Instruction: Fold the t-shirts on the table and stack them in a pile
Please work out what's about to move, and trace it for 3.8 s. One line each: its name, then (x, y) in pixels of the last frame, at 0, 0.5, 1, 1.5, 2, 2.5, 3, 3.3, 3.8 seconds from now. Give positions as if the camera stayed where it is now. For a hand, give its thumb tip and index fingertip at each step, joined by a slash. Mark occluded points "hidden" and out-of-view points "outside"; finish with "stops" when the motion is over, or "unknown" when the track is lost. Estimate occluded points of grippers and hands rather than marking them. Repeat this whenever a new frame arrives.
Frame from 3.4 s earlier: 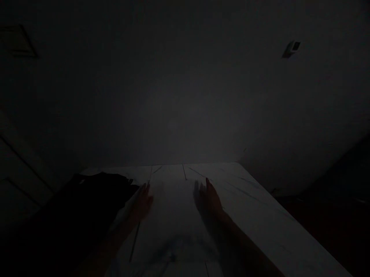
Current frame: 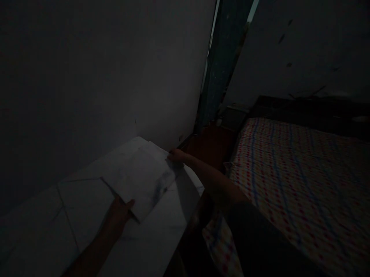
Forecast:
left hand: (135, 198)/(129, 191) (139, 206)/(132, 202) (140, 210)/(129, 201) (140, 184)/(138, 173) (138, 197)/(135, 183) unknown
right hand: (168, 158)/(168, 155) (183, 167)/(181, 166) (183, 164)/(184, 167) (158, 161)/(158, 152) (148, 174)/(147, 164) unknown

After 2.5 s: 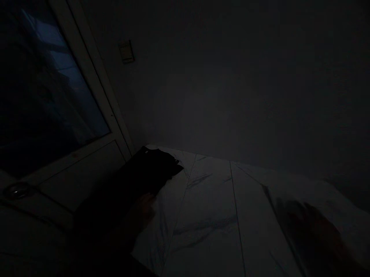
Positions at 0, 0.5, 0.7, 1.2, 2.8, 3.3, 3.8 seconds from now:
black t-shirt: (124, 196) (130, 188) (130, 185) (128, 186) (90, 224) outside hidden
left hand: (154, 211)/(157, 199) (135, 209)/(144, 199) (138, 210)/(145, 200) (139, 208)/(144, 199) unknown

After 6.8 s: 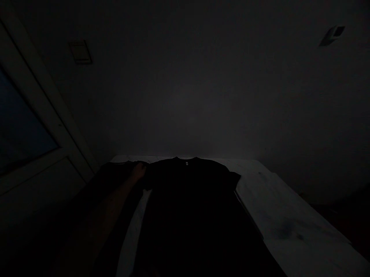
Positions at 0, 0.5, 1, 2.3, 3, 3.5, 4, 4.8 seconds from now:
black t-shirt: (194, 219) (188, 215) (183, 197) (189, 201) (196, 222) (196, 222) (194, 228) (190, 220)

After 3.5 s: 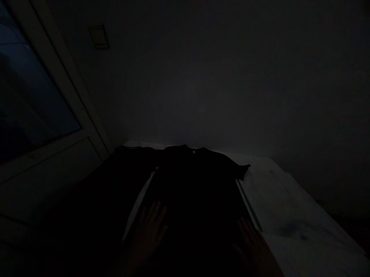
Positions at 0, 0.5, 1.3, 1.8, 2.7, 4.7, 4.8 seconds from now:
black t-shirt: (195, 212) (193, 211) (190, 204) (187, 197) (190, 179) (192, 191) (192, 191)
left hand: (164, 225)/(167, 207) (136, 222)/(137, 218) unknown

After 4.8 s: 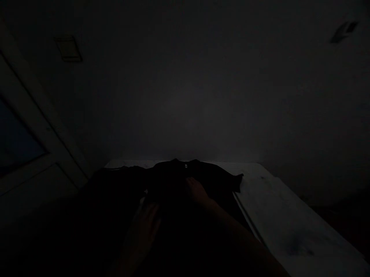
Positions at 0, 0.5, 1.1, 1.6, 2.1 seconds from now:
left hand: (157, 220)/(160, 205) (181, 175)/(180, 168) (176, 168)/(174, 162) (179, 185)/(178, 176) (176, 220)/(175, 206)
right hand: (185, 187)/(182, 180) (197, 181)/(198, 173) (197, 169)/(200, 162) (209, 187)/(214, 178) (213, 220)/(217, 204)

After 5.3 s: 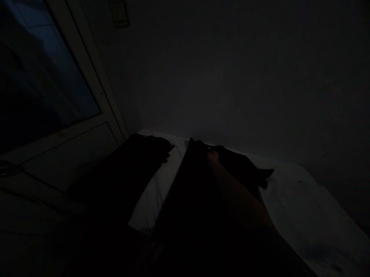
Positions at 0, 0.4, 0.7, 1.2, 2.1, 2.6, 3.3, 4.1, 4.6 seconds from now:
black t-shirt: (208, 212) (208, 216) (209, 217) (209, 221) (212, 180) (213, 170) (213, 175) (211, 179) (211, 179)
left hand: (160, 266)/(163, 244) (162, 264)/(162, 250) (163, 262)/(163, 250) (154, 250)/(152, 240) (185, 145)/(187, 144) (194, 141)/(194, 141) (192, 143)/(194, 142) (198, 153)/(199, 148) (202, 160)/(202, 153)
right hand: (202, 150)/(204, 151) (201, 153)/(202, 152) (200, 158)/(200, 153) (200, 156)/(200, 154) (204, 153)/(206, 153) (208, 151)/(207, 152) (201, 161)/(209, 152) (198, 165)/(202, 155) (235, 165)/(240, 159)

